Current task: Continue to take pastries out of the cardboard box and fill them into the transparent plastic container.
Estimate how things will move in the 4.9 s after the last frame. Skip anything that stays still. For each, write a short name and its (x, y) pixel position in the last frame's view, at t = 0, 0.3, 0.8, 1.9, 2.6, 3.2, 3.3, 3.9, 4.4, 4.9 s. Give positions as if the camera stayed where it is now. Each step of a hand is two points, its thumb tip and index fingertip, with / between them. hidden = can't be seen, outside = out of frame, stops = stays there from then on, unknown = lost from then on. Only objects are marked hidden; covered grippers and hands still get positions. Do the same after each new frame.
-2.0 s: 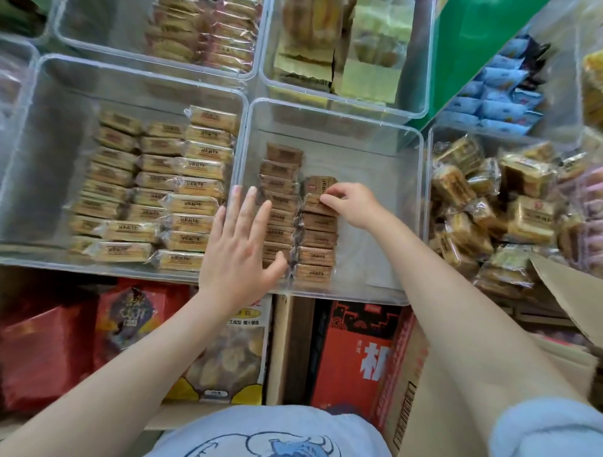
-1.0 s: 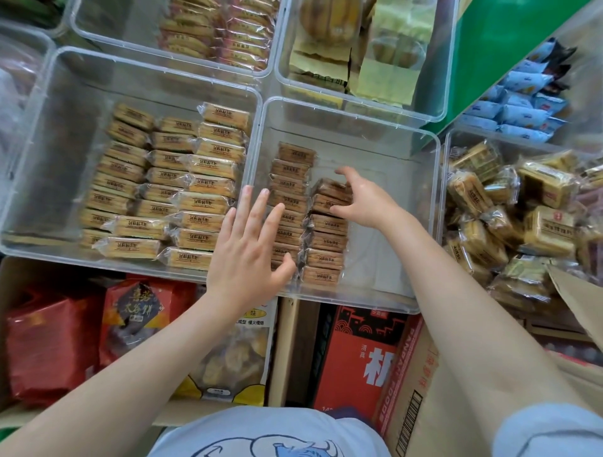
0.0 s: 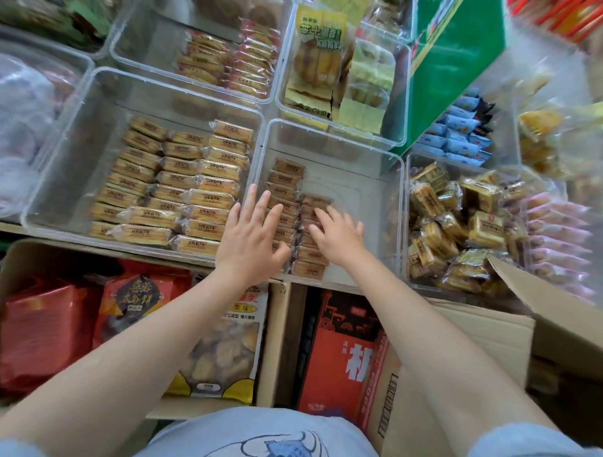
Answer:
yellow wrapped pastry: hidden hidden hidden (547, 406) (168, 261) (147, 198) (146, 202) (154, 200) stops
left hand: (285, 240)/(276, 200) (282, 240)/(273, 206) outside/(541, 409) (559, 449)/(561, 412) (140, 256)/(149, 219) (98, 241)/(104, 224) (98, 240)/(104, 226) (176, 288)/(181, 252) outside outside/(546, 434)
right hand: (311, 223)/(318, 207) (370, 272)/(361, 274) (580, 401)/(561, 410) (568, 409)/(519, 393) (186, 270)/(190, 252) (154, 201)/(159, 196) (149, 199)/(162, 198) (222, 281)/(219, 285) outside/(559, 447) (442, 441)/(430, 413)

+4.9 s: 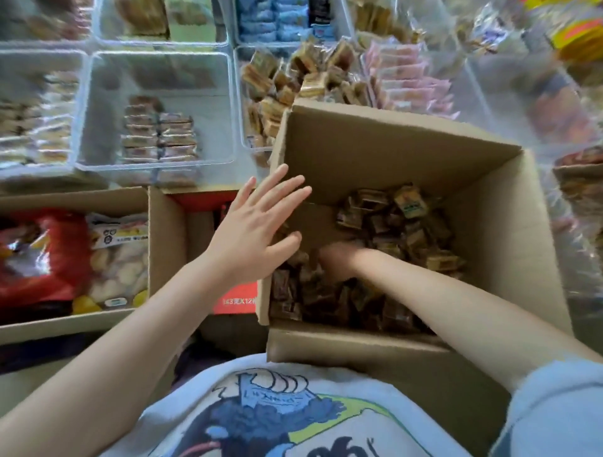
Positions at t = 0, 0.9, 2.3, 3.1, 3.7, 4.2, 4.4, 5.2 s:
brown wrapped pastry: hidden (253, 144) (172, 108) (177, 107) stops
yellow wrapped pastry: hidden hidden hidden hidden hidden hidden (307, 248) outside
left hand: (300, 228)/(310, 185) (216, 148)/(216, 131) (111, 154)/(112, 138) (138, 181)/(147, 164) (290, 249)/(293, 198) (279, 249)/(287, 199) (281, 249)/(289, 199) (68, 202)/(76, 181)
right hand: (325, 279)/(319, 265) (276, 140)/(237, 157) (177, 111)/(179, 103) (177, 103)/(179, 116) (342, 227)/(343, 232) (313, 278)/(311, 258) (307, 239)/(309, 252) (80, 142)/(87, 141)

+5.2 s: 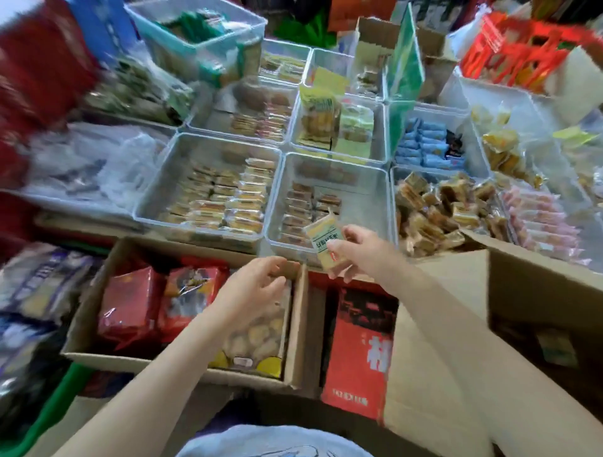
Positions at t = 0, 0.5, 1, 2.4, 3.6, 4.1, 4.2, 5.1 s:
yellow wrapped pastry: (327, 242) (211, 170) (206, 196) hidden (213, 195) stops
yellow wrapped pastry: hidden hidden hidden (519, 389) (350, 242) (226, 172) (223, 165) (218, 187)
left hand: (282, 278)/(286, 260) (183, 219)/(178, 209) (191, 228)/(177, 216) (533, 363)/(530, 338) (358, 244)/(344, 218) (179, 185)/(186, 181) (181, 183)/(187, 185) (205, 179)/(203, 184)
right hand: (327, 243)/(326, 240) (214, 178)/(220, 168) (216, 196)/(212, 184) (538, 407)/(529, 403) (370, 251)/(378, 234) (224, 180)/(232, 167) (222, 172)/(227, 158) (225, 200)/(219, 191)

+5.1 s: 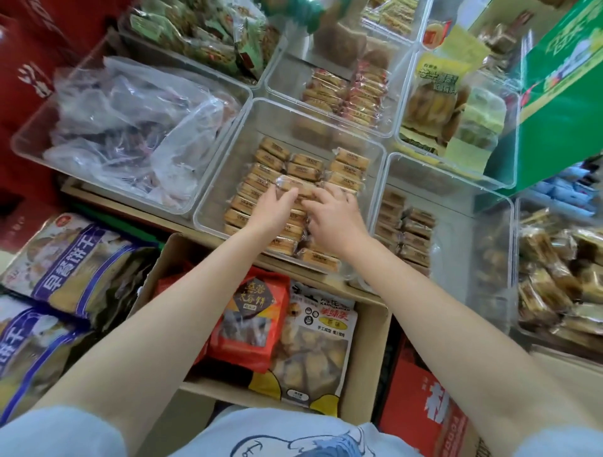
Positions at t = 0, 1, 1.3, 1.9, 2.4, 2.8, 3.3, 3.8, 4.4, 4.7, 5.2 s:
yellow wrapped pastry: hidden hidden outside outside outside (381, 272) (303, 143) (295, 168) (298, 176) stops
left hand: (296, 188)/(284, 184) outside outside outside outside (279, 249)/(271, 236) (253, 232)/(233, 169) (252, 232)/(233, 171) (253, 229)/(234, 174) (285, 250)/(274, 234) outside
right hand: (312, 216)/(302, 197) outside outside outside outside (390, 285)/(407, 281) (312, 153)/(314, 137) (262, 183)/(297, 166) (260, 203)/(283, 186) (322, 258)/(318, 264) outside

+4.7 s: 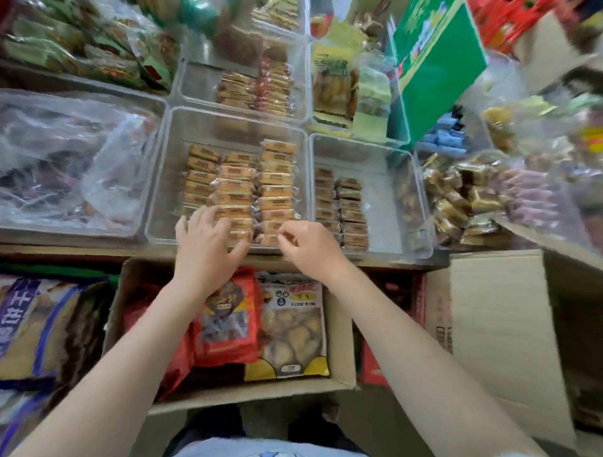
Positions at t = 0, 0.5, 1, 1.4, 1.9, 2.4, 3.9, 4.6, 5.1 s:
brown wrapped pastry: hidden hidden (538, 362) outside outside (447, 232) (347, 173) stops
left hand: (247, 237)/(232, 227) outside/(598, 355) (595, 375)/(581, 353) outside outside (356, 263)/(363, 270) (336, 221)/(318, 184) (408, 307)/(390, 280) (597, 372)/(579, 325)
right hand: (281, 234)/(279, 241) (586, 326)/(575, 324) (550, 383)/(533, 361) outside/(594, 369) outside (457, 238)/(457, 232) (354, 171)/(361, 178) (452, 287)/(443, 285) outside/(590, 334)

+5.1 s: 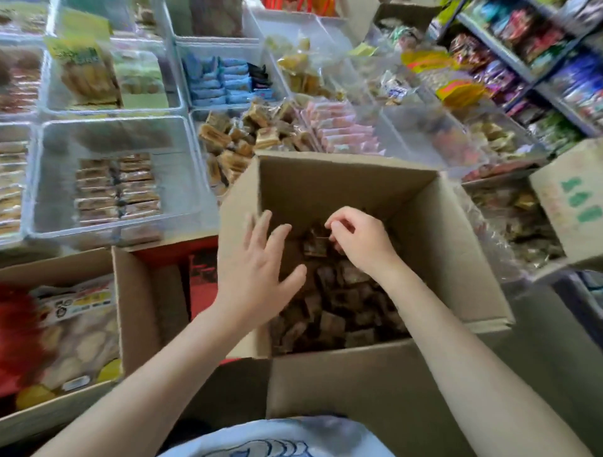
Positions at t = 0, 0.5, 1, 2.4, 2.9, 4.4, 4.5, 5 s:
yellow wrapped pastry: (364, 224) (362, 223) (322, 219) outside outside hidden hidden hidden
left hand: (304, 260)/(288, 218) (308, 247)/(277, 198) (320, 233)/(299, 210) outside outside (305, 250)/(286, 203) (304, 250)/(285, 204) (299, 251)/(281, 208)
right hand: (335, 220)/(326, 226) (359, 225)/(371, 220) (330, 226)/(312, 215) outside outside (331, 274)/(329, 276) (327, 283)/(322, 282) (294, 291)/(289, 277)

